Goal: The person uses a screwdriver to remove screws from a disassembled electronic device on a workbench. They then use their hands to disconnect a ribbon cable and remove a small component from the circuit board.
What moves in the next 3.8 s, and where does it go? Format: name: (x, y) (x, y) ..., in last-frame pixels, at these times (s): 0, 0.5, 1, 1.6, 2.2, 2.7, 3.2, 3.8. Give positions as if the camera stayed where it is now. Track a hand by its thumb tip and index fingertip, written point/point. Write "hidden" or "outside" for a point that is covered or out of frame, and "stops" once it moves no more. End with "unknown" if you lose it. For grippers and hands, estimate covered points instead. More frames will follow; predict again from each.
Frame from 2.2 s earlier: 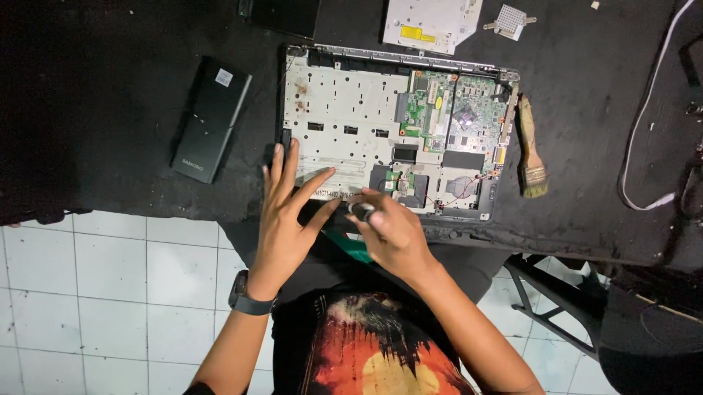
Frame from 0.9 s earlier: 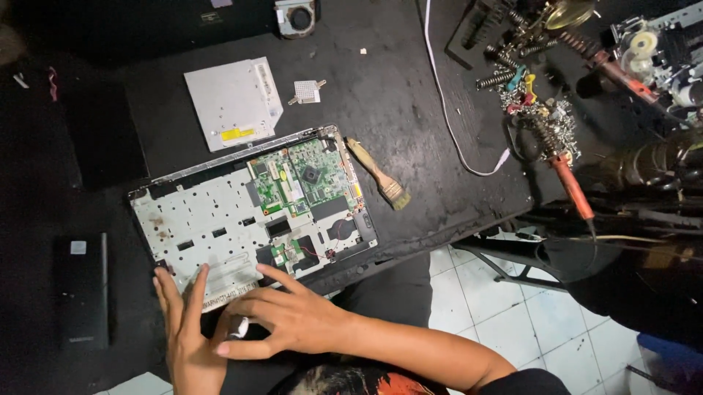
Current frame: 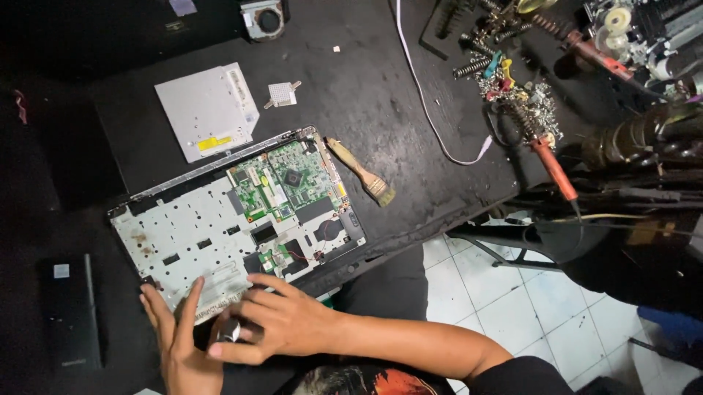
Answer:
black and silver screwdriver: (228, 332) (226, 338) (229, 337) (222, 332) (221, 325) (222, 326) (225, 322) (231, 317)
left hand: (217, 315)/(197, 283) (221, 317)/(205, 279) (219, 315)/(205, 278) (224, 318)/(204, 277) (229, 317)/(206, 278) (212, 322)/(205, 279) (211, 327)/(156, 284) (215, 326)/(164, 283)
right hand: (236, 317)/(212, 346) (229, 328)/(202, 357) (224, 340)/(210, 353) (212, 360)/(222, 315) (209, 342)/(197, 333) (231, 322)/(202, 345) (227, 325)/(205, 335) (224, 330)/(214, 320)

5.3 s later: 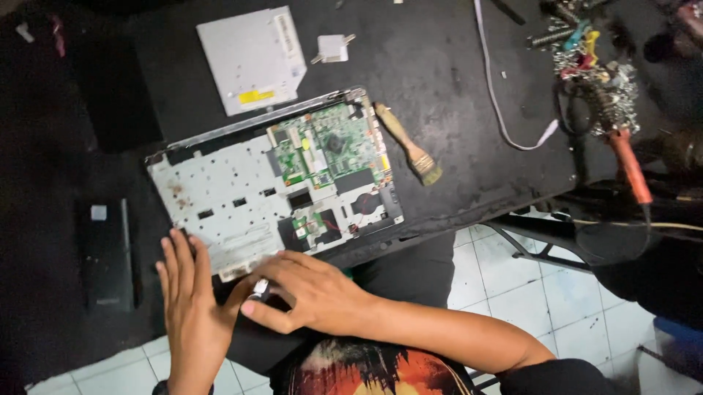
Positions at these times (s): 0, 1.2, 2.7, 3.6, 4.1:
black and silver screwdriver: (260, 290) (265, 294) (456, 158) stops
thin black wire: hidden hidden hidden (172, 196) (212, 220)
left hand: (249, 279)/(196, 234) (246, 281)/(195, 237) (208, 355)/(191, 355) (172, 205)/(163, 191) (271, 295)/(281, 280)
right hand: (247, 311)/(256, 269) (254, 314)/(255, 281) (448, 246)/(449, 240) (401, 266)/(400, 260) (399, 265)/(399, 258)

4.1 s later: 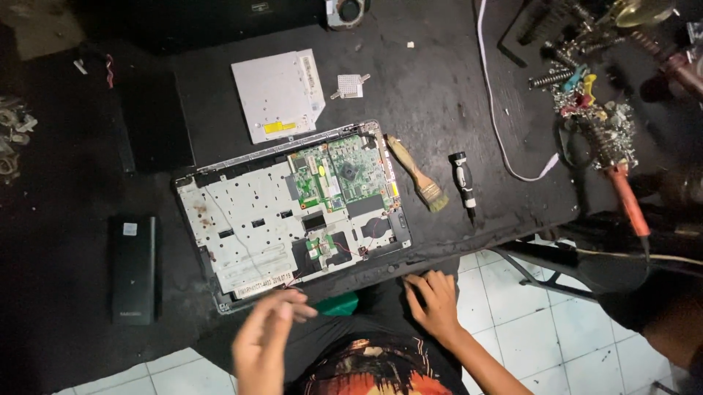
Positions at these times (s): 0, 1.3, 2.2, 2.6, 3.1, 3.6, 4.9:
thin black wire: (237, 237) (256, 200) (261, 186) stops
left hand: (288, 309)/(297, 296) (348, 272)/(343, 257) (334, 233)/(332, 236) (332, 231)/(331, 235) (334, 231)/(333, 235) (334, 231)/(333, 235) (337, 236)/(336, 231)
right hand: (407, 286)/(408, 279) (372, 218)/(367, 216) (355, 208)/(352, 201) (357, 207)/(352, 200) (351, 207)/(350, 202) stops

